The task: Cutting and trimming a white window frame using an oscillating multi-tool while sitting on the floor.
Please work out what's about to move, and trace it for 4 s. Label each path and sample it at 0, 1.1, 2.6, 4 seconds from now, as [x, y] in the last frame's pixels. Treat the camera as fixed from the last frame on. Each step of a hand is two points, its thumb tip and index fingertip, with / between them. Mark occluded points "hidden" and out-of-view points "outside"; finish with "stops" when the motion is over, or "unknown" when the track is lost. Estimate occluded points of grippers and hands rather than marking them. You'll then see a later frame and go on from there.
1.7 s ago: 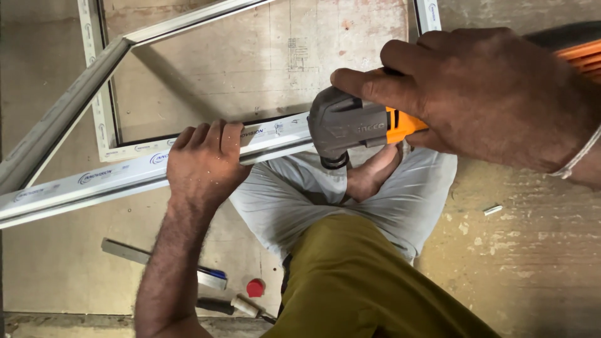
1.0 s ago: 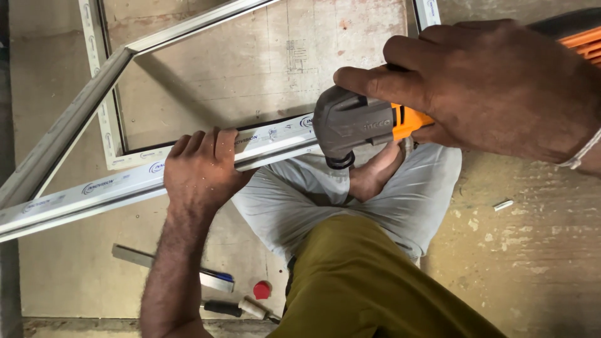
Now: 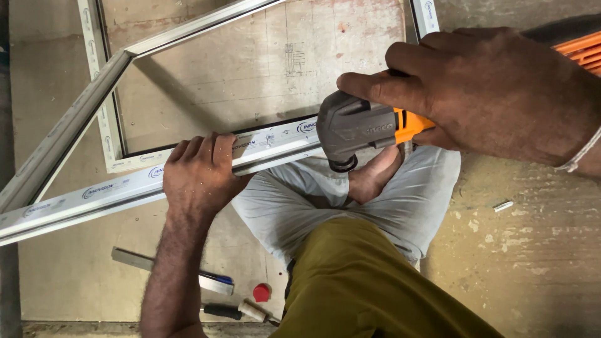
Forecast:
orange and grey oscillating multi-tool: [410, 115] [396, 114] [408, 118] [561, 82]
white window frame: [263, 149] [258, 149] [270, 148] [328, 149]
left hand: [249, 157]/[229, 141] [250, 157]/[227, 138] [257, 157]/[233, 142] [301, 172]/[293, 151]
right hand: [419, 144]/[347, 78] [410, 148]/[338, 81] [423, 150]/[370, 84] [534, 151]/[531, 96]

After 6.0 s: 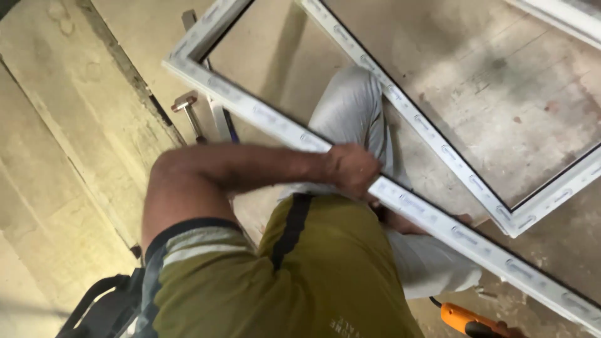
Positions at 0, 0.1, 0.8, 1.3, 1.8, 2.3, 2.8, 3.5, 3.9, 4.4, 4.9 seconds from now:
orange and grey oscillating multi-tool: [470, 322] [475, 326] outside [465, 326] [469, 310] [473, 292] [482, 290] [484, 284] [493, 289] [522, 299] [517, 317]
white window frame: [399, 201] [392, 208] [354, 218] [234, 160] [148, 145] [201, 121] stops
white window frame: [399, 101] [399, 101] [399, 101] [399, 101] [399, 101] [399, 101] [399, 101] [399, 101] [399, 101] [399, 101] [395, 67]
black smartphone in orange case: hidden hidden hidden [177, 218] [177, 218] [177, 218] [200, 212] [208, 235] [214, 242] [232, 228] [232, 228]
left hand: [377, 206]/[362, 178] [367, 213]/[359, 184] [338, 235]/[319, 205] [231, 180]/[210, 162] [147, 173]/[132, 161] [168, 196]/[137, 200] [204, 200]/[185, 191] [217, 232]/[196, 219] [223, 240]/[198, 226] [305, 105]/[298, 93] [419, 104]/[436, 87]
right hand: [568, 219]/[570, 209] [563, 236]/[565, 225] [441, 242]/[443, 228] [371, 232]/[374, 214] [358, 236]/[365, 230] [385, 268]/[387, 260] [423, 281]/[422, 268] [460, 268]/[464, 251] [489, 262]/[503, 249] [529, 290]/[555, 293] [526, 309]/[533, 306]

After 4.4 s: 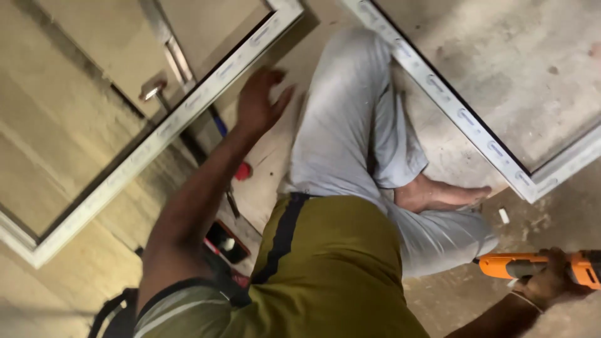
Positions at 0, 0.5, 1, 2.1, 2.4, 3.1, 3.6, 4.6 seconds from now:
orange and grey oscillating multi-tool: [537, 266] [535, 290] [500, 290] hidden hidden [434, 140] [436, 148] [430, 151]
white window frame: [427, 80] [419, 9] [429, 50] [380, 95] [369, 92] [362, 100] [362, 105] [360, 107]
left hand: [292, 89]/[282, 75] [428, 62]/[450, 37] [419, 79]/[434, 62] [394, 186]/[407, 164] [405, 209]/[419, 179] [423, 184]/[421, 148] [424, 181]/[430, 153] [418, 180]/[427, 159]
right hand: [546, 257]/[573, 259] [545, 283]/[551, 277] [519, 297]/[514, 281] unknown

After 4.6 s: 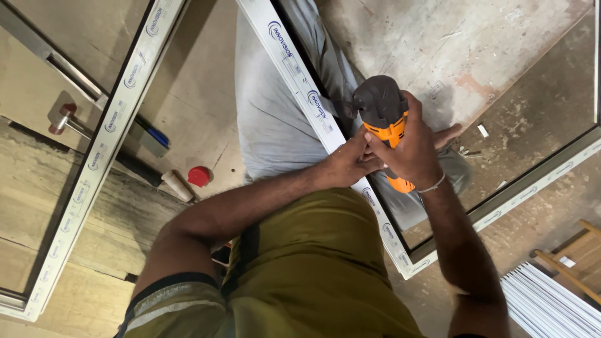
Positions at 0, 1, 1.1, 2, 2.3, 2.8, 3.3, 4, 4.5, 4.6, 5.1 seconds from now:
orange and grey oscillating multi-tool: [389, 131] [387, 132] [388, 132] [385, 131] [385, 130] [383, 128] [381, 125] [380, 119] [378, 115] stops
left hand: [384, 162]/[389, 136] [383, 163]/[387, 134] [384, 164]/[387, 134] [384, 168]/[385, 134] [385, 169]/[386, 129] [385, 168]/[386, 126] [386, 166]/[385, 129] [387, 163]/[388, 121] [388, 161]/[385, 117] [388, 161]/[384, 115] [388, 159]/[381, 113]
right hand: [370, 135]/[401, 91] [370, 137]/[403, 91] [369, 137]/[403, 91] [366, 137]/[402, 90] [365, 136]/[402, 89] [363, 134]/[400, 85] [361, 131]/[399, 82] [359, 125]/[397, 76] [358, 123]/[395, 72] stops

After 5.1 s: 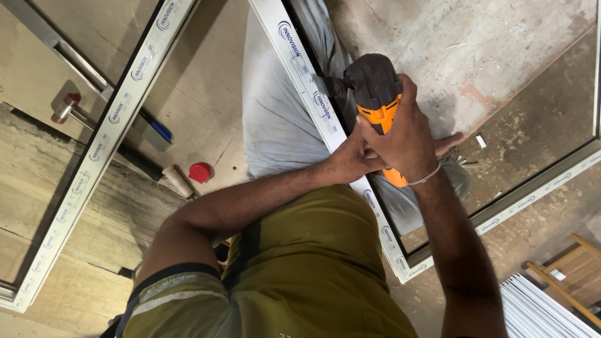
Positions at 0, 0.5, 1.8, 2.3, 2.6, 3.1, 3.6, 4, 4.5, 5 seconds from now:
orange and grey oscillating multi-tool: [381, 115] [380, 112] [377, 107] [375, 104] [374, 102] stops
left hand: [390, 163]/[385, 117] [388, 160]/[386, 120] [389, 156]/[383, 108] [390, 154]/[381, 106] [390, 152]/[383, 106] [390, 150]/[381, 104] [390, 148]/[379, 100] [389, 147]/[378, 101] stops
right hand: [362, 121]/[403, 73] [360, 120]/[401, 70] [356, 113]/[397, 63] [354, 111]/[395, 61] [353, 108]/[393, 58] stops

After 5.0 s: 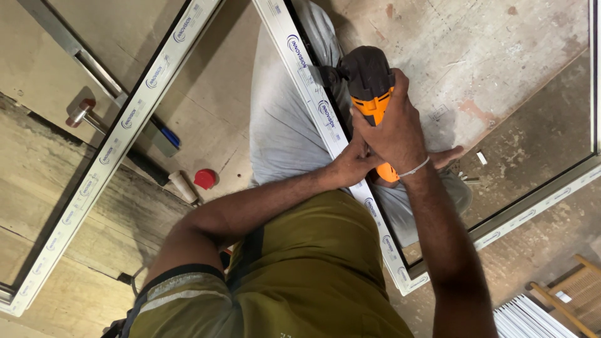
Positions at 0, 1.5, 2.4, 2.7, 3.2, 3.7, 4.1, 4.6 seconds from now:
orange and grey oscillating multi-tool: [375, 108] [385, 135] [375, 109] [375, 112] [391, 131] [432, 151] [412, 158] [391, 159]
left hand: [389, 156]/[380, 115] [389, 174]/[396, 148] [387, 160]/[384, 123] [386, 163]/[380, 124] [389, 195]/[392, 148] [292, 59]/outside [388, 203]/[390, 158] [379, 160]/[395, 141]
right hand: [354, 113]/[393, 68] [368, 137]/[399, 93] [357, 111]/[387, 65] [357, 114]/[388, 69] [372, 135]/[407, 90] [417, 145]/[454, 112] [395, 157]/[428, 115] [371, 160]/[404, 116]

